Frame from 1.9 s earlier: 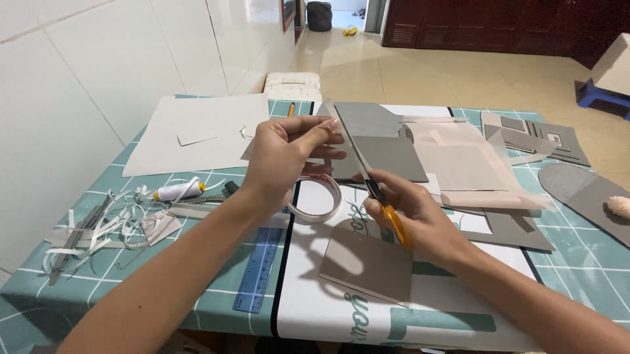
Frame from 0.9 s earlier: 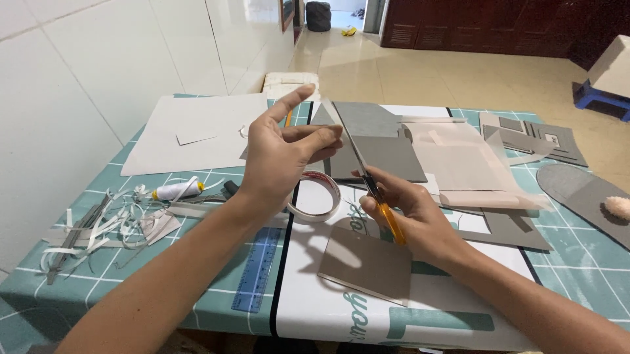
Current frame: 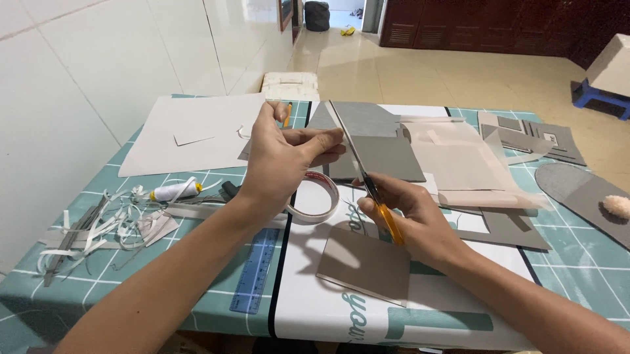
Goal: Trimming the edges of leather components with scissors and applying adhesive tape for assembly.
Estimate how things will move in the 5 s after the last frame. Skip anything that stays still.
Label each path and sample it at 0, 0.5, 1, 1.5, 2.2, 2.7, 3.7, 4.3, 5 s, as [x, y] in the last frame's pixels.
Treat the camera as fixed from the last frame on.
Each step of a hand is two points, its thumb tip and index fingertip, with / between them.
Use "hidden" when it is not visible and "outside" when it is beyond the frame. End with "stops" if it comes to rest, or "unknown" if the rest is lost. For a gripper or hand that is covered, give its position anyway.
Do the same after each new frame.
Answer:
thin white tape strip: [352, 157] [352, 157] [353, 152] [351, 159] [353, 164] [351, 165] [348, 170] [365, 180] [364, 183]
left hand: [338, 135]/[300, 114] [339, 134]/[300, 115] [337, 124]/[340, 127] [336, 127]/[340, 128] [338, 132]/[340, 132] [337, 136]/[339, 133] [341, 142]/[348, 146] [353, 154]/[355, 153] [352, 159]/[353, 156]
right hand: [360, 202]/[354, 178] [359, 203]/[353, 181] [363, 201]/[357, 175] [360, 204]/[358, 174] [359, 209]/[356, 180] [358, 210]/[354, 180] [364, 204]/[352, 192] [358, 200]/[349, 187] [362, 199]/[353, 192]

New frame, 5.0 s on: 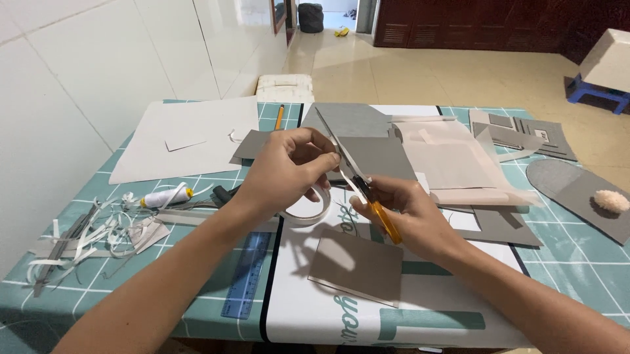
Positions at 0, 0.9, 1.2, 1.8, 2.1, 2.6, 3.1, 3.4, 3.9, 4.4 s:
orange-handled scissors: [362, 189] [364, 188] [377, 170] [391, 213] [394, 221] [398, 225] [397, 213] [409, 206] [406, 218] [406, 218]
thin white tape strip: [352, 185] [346, 185] [326, 181] [358, 190] [360, 200] [373, 211] [376, 194] [371, 179] [368, 207] [372, 196]
thin white tape strip: hidden [358, 161] [356, 147] [353, 119] [362, 132] [356, 141] [351, 142] [344, 132] [370, 145] [361, 145]
left hand: [340, 161]/[341, 158] [339, 157]/[342, 156] [318, 159]/[321, 156] [342, 178]/[340, 122] [345, 180]/[349, 132] [353, 204]/[346, 141] [353, 187]/[341, 137] [348, 174]/[330, 132] [348, 199]/[360, 144] [366, 195]/[352, 145]
right hand: [351, 201]/[343, 194] [351, 207]/[344, 190] [363, 192]/[365, 185] [399, 221]/[383, 202] [402, 230]/[391, 212] [400, 235]/[401, 222] [413, 229]/[397, 195] [427, 217]/[423, 201] [370, 216]/[375, 208] [380, 201]/[385, 204]

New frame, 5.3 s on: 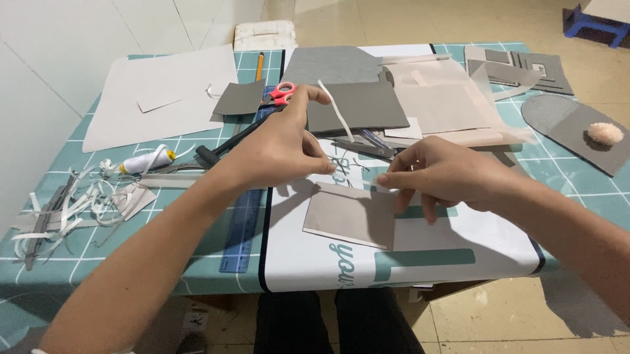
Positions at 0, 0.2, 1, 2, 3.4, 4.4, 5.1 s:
thin white tape strip: [356, 170] [357, 164] [331, 153] [318, 180] [334, 183] [336, 183] [341, 185]
thin white tape strip: [337, 110] [324, 110] [303, 49] [325, 85] [321, 86] [325, 94] [324, 95]
left hand: [327, 178]/[330, 109] [329, 157]/[318, 108] [320, 154]/[305, 56] [315, 209]/[319, 94] [323, 190]/[314, 88] [321, 191]/[317, 91] [322, 190]/[318, 94]
right hand: [382, 182]/[387, 194] [385, 146]/[406, 171] [351, 156]/[360, 177] [326, 176]/[342, 195] [363, 189]/[369, 205] [364, 188]/[383, 207] [377, 192]/[393, 209]

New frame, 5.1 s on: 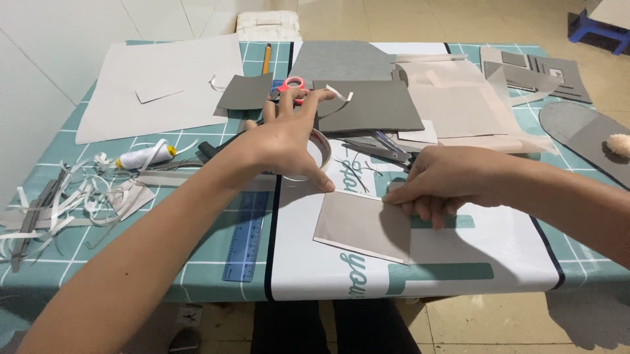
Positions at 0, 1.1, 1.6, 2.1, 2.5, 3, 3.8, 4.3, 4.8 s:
small taupe leather rectangle: [363, 225] [363, 225] [363, 225] [363, 225] [363, 225] [363, 225] [358, 238] [358, 247] [357, 250]
thin white tape strip: [340, 94] [339, 98] [339, 98] [336, 93] [334, 93] [356, 87] [313, 83] [318, 103] [314, 111]
left hand: [333, 195]/[332, 92] [332, 193]/[331, 97] [334, 193]/[334, 104] [328, 190]/[331, 100] [332, 194]/[329, 100] [366, 197]/[349, 91] [298, 39]/[309, 72] [319, 71]/[309, 96] [319, 84]/[309, 106]
right hand: [391, 199]/[407, 217] [394, 200]/[413, 219] [408, 206]/[454, 217] [342, 252]/[322, 185] [380, 279]/[364, 195] [387, 278]/[373, 198] [339, 218]/[343, 174] [339, 203]/[367, 195] [347, 187]/[366, 193]

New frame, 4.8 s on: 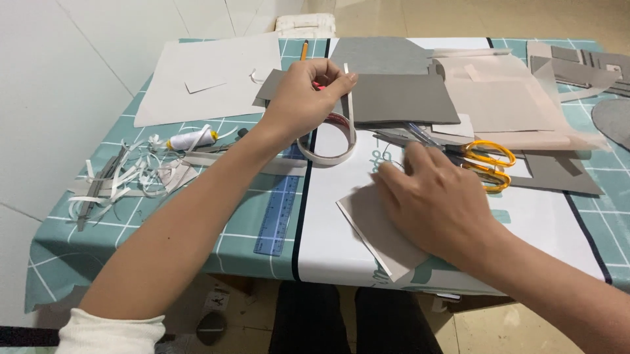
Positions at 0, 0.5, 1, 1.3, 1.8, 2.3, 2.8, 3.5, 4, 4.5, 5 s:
small taupe leather rectangle: [386, 234] [393, 237] [387, 215] stops
thin white tape strip: hidden hidden [422, 232] [424, 208] stops
thin white tape strip: [349, 100] [351, 105] [357, 111] [373, 134] [349, 181] [368, 169] [389, 152] [370, 170] [362, 173] stops
left hand: [356, 74]/[345, 95] [358, 78]/[345, 98] [368, 87]/[356, 102] [382, 122]/[372, 132] [368, 183]/[359, 175] [394, 158]/[380, 170] [388, 157]/[390, 152] [374, 175]/[373, 173] [375, 168]/[371, 169] [378, 168]/[361, 172] [380, 167]/[362, 171]
right hand: [379, 175]/[398, 182] [350, 185]/[371, 179] [365, 153]/[386, 147] [473, 139]/[484, 142] [402, 152]/[398, 172] [383, 160]/[381, 172] [418, 125]/[402, 159] [411, 162]/[405, 159] [431, 138]/[420, 125] [418, 190]/[401, 168] [415, 194]/[396, 175]

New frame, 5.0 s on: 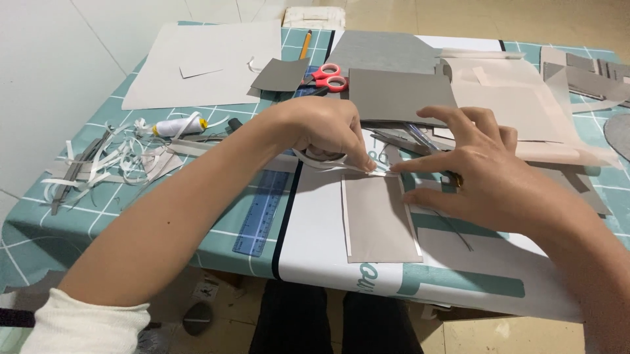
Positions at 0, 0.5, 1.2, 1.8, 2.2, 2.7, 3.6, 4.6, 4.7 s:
orange-handled scissors: [433, 152] [433, 152] [433, 152] [433, 152] [433, 152] [433, 152] [451, 173] [405, 236] [411, 224]
thin white tape strip: [356, 172] [358, 172] [356, 173] [353, 171] [350, 176] [357, 177] [371, 168] [368, 185] [369, 184]
left hand: [374, 169]/[355, 172] [373, 170]/[346, 168] [368, 175]/[344, 168] [367, 174]/[350, 166] [361, 177]/[334, 167] [345, 176]/[324, 168] [344, 168]/[337, 163] [344, 187]/[343, 180] [339, 180]/[348, 185]
right hand: [409, 200]/[391, 179] [409, 197]/[394, 184] [410, 192]/[396, 185] [377, 211]/[371, 184] [378, 215]/[374, 183] [381, 206]/[375, 186] [476, 197]/[473, 147] [396, 260]/[443, 214] [394, 263]/[451, 202]

